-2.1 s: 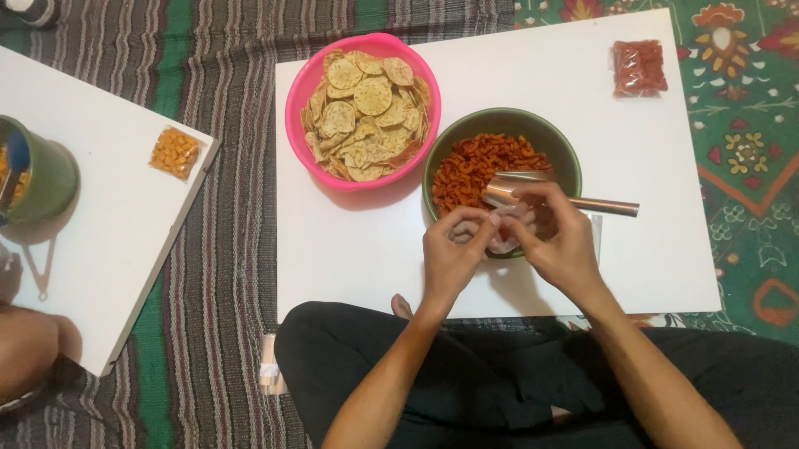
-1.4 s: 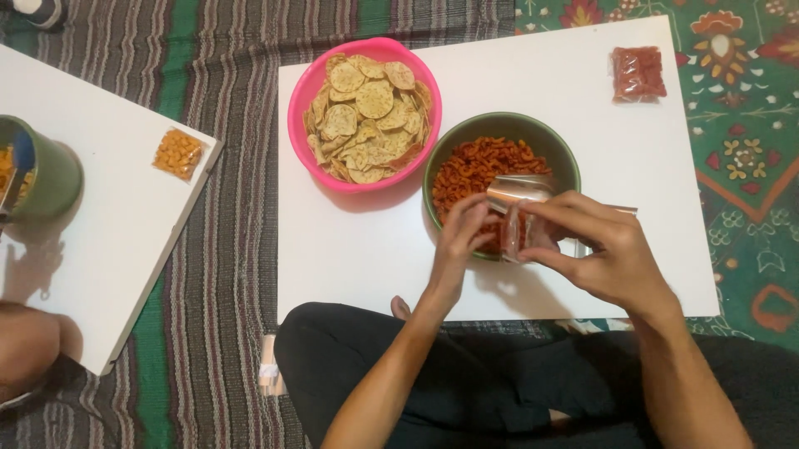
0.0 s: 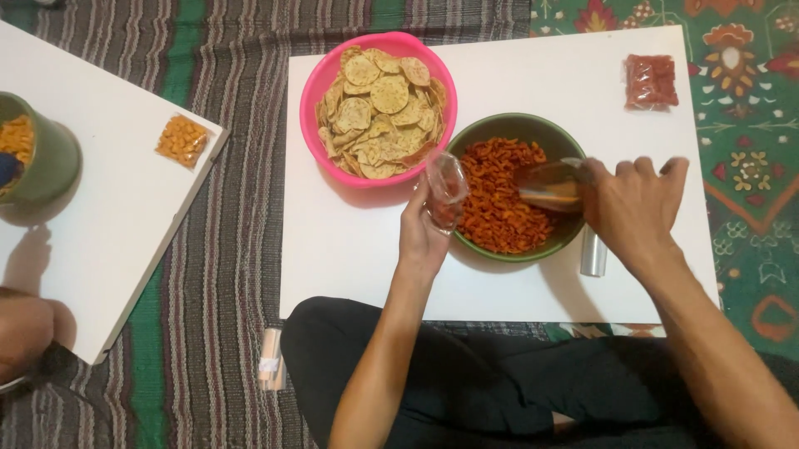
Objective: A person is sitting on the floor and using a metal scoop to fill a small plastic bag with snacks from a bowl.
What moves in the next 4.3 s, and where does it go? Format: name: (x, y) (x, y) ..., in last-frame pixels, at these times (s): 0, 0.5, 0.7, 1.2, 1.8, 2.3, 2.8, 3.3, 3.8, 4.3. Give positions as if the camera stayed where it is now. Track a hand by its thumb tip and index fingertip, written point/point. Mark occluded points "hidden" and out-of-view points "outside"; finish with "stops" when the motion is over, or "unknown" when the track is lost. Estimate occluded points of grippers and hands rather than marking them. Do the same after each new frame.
metal scoop: (568, 187) (560, 171) (555, 179) (573, 176) (586, 176) (613, 159) (558, 174) (562, 190) (563, 182) (563, 182)
small clear plastic snack bag: (444, 195) (456, 190) (463, 187) (459, 187) (460, 194) (490, 206) (496, 213) (477, 209) (496, 213) (524, 220)
left hand: (424, 178)/(442, 163) (435, 180)/(445, 164) (448, 186)/(446, 164) (451, 188)/(461, 171) (454, 196)/(456, 171) (488, 207)/(493, 185) (482, 211)/(498, 193) (472, 212)/(474, 180) (501, 212)/(498, 198) (514, 224)/(517, 207)
right hand: (582, 180)/(591, 164) (581, 156)/(569, 136) (566, 170)/(560, 150) (591, 164)/(586, 151) (601, 171)/(606, 156) (647, 141)/(661, 119) (566, 121)/(614, 111) (571, 201)/(593, 169) (470, 259)/(497, 197) (511, 221)/(524, 215)

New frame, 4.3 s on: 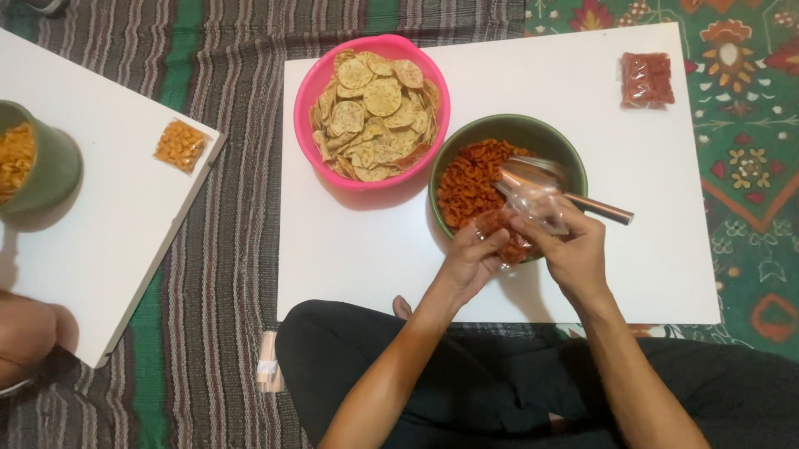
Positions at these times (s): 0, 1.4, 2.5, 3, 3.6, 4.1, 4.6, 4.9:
small clear plastic snack bag: (516, 226) (515, 224) (516, 239) (513, 237) (514, 238) (513, 239) (511, 232) (444, 191)
left hand: (506, 230)/(509, 213) (502, 223)/(501, 200) (506, 234)/(521, 212) (508, 237)/(519, 212) (505, 235)/(517, 212) (505, 238)/(513, 209) (496, 227)/(507, 204) (422, 180)/(441, 162)
right hand: (501, 228)/(515, 221) (515, 239)/(525, 215) (557, 252)/(551, 236) (545, 250)/(531, 224) (547, 253)/(538, 236) (541, 251)/(537, 237) (558, 247)/(549, 223) (561, 200)/(587, 191)

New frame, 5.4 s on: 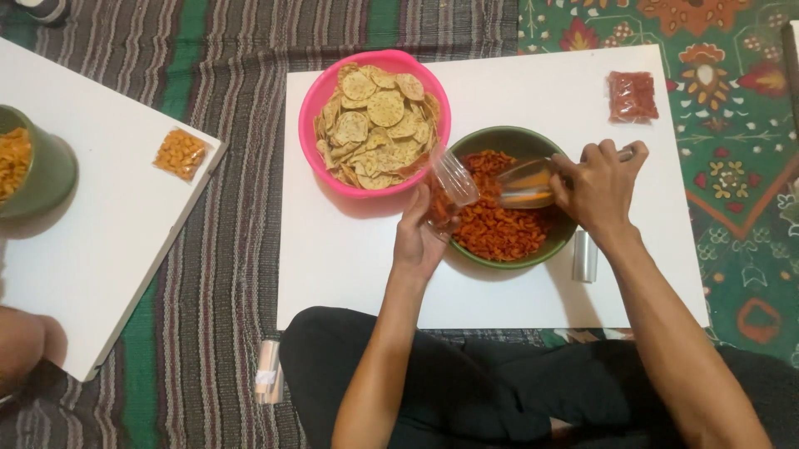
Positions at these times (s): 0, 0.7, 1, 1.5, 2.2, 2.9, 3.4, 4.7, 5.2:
metal scoop: (546, 182) (530, 200) (548, 190) (585, 177) (603, 164) (565, 173) (609, 160) (537, 194) (537, 194)
small clear plastic snack bag: (448, 195) (451, 193) (452, 193) (460, 198) (472, 200) (480, 213) (476, 217) (478, 217) (487, 228)
left hand: (421, 185)/(433, 175) (425, 184)/(434, 170) (431, 190)/(438, 166) (447, 199)/(453, 180) (469, 209)/(455, 175) (482, 220)/(480, 196) (474, 223)/(475, 199) (481, 223)/(480, 197) (497, 235)/(505, 216)
right hand: (551, 165)/(557, 164) (537, 189)/(535, 181) (559, 184)/(560, 169) (604, 171)/(604, 152) (630, 159)/(630, 133) (575, 125)/(583, 113) (640, 138)/(662, 116) (561, 315)/(554, 307) (514, 238)/(512, 223)

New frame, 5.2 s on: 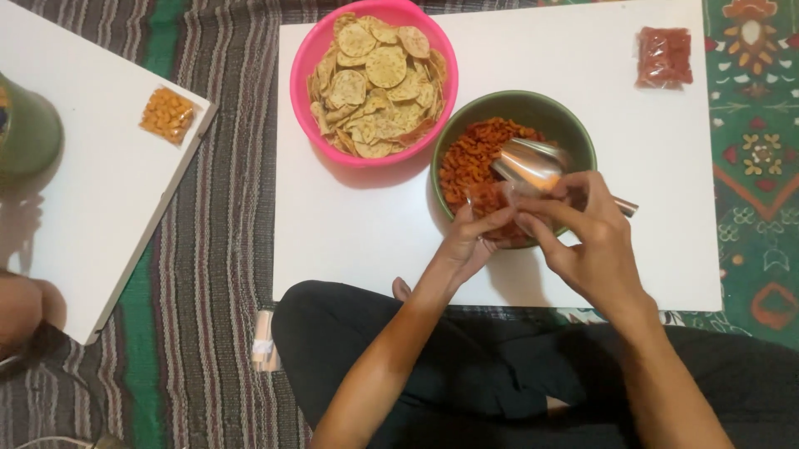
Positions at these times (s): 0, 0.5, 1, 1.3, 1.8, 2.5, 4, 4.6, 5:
small clear plastic snack bag: (496, 208) (513, 211) (519, 208) (524, 213) (536, 206) (536, 216) (522, 230) (518, 244) (521, 236)
left hand: (507, 216)/(518, 194) (511, 223)/(516, 186) (509, 211)/(505, 189) (523, 226)/(518, 197) (526, 220)/(517, 192) (525, 228)/(528, 200) (522, 229)/(514, 237) (487, 190)/(542, 212) (505, 217)/(518, 204)
right hand: (525, 222)/(523, 204) (562, 229)/(589, 181) (526, 231)/(553, 180) (531, 214)/(548, 181) (538, 215)/(560, 171) (566, 220)/(567, 177) (544, 228)/(530, 228) (564, 252)/(553, 232) (552, 266)/(566, 211)

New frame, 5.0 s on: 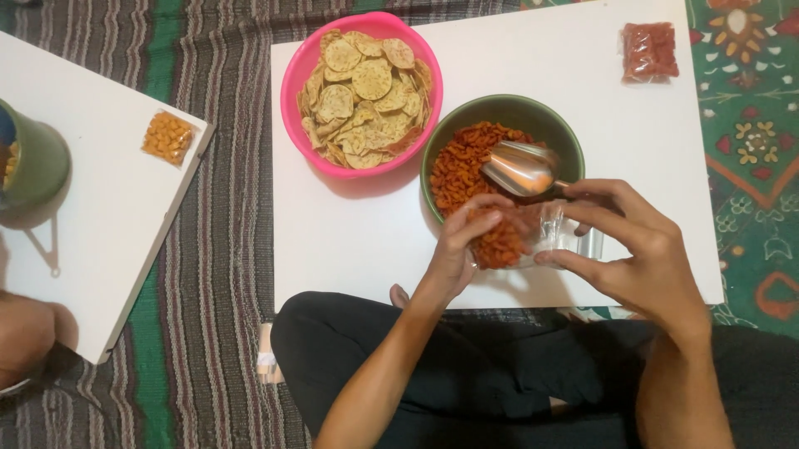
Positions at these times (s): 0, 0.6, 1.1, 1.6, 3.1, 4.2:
metal scoop: (538, 175) (538, 175) (544, 176) (560, 138) (552, 174) (604, 164)
small clear plastic snack bag: (512, 237) (511, 236) (453, 192) (464, 193) (446, 184) (463, 189)
left hand: (496, 218)/(509, 204) (496, 211)/(506, 207) (429, 174)/(437, 157) (437, 195)/(452, 168) (422, 174)/(422, 165) (452, 186)/(457, 162)
right hand: (544, 265)/(553, 210) (546, 258)/(540, 223) (546, 180)/(577, 169) (573, 120)/(578, 108) (561, 159)/(556, 153) (623, 156)/(630, 130)

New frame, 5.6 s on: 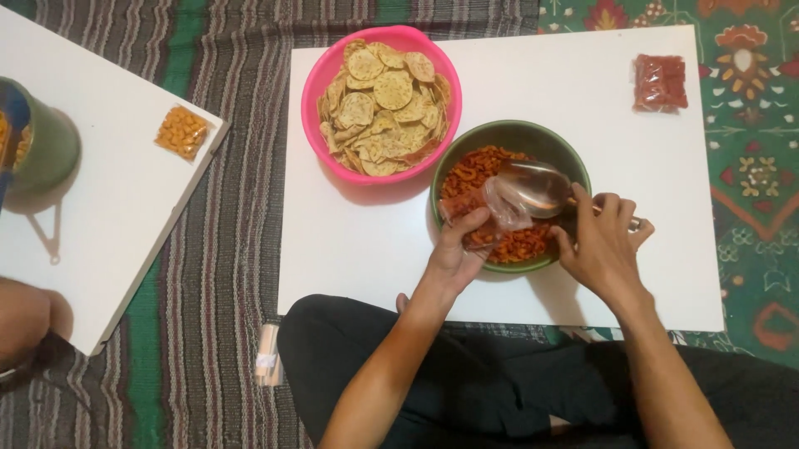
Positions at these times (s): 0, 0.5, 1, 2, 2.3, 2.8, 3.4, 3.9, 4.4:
metal scoop: (554, 195) (545, 192) (545, 192) (545, 192) (545, 192) (545, 192) (552, 191) (559, 182) (570, 162)
small clear plastic snack bag: (483, 213) (521, 229) (541, 230) (524, 238) (527, 245) (490, 205) (470, 193) (455, 189) (447, 190)
left hand: (484, 217)/(489, 188) (498, 220)/(505, 194) (535, 251)/(522, 211) (502, 232)/(515, 215) (506, 237)/(515, 221) (468, 200)/(481, 183) (442, 177)/(457, 169) (432, 175)/(436, 173) (427, 178)/(429, 176)
right hand: (557, 230)/(580, 185) (526, 225)/(531, 225) (535, 220)/(540, 215) (579, 238)/(571, 224) (557, 279)/(566, 233) (558, 209)/(582, 195) (554, 197)/(581, 196) (583, 170)/(591, 171) (596, 181)/(584, 167)

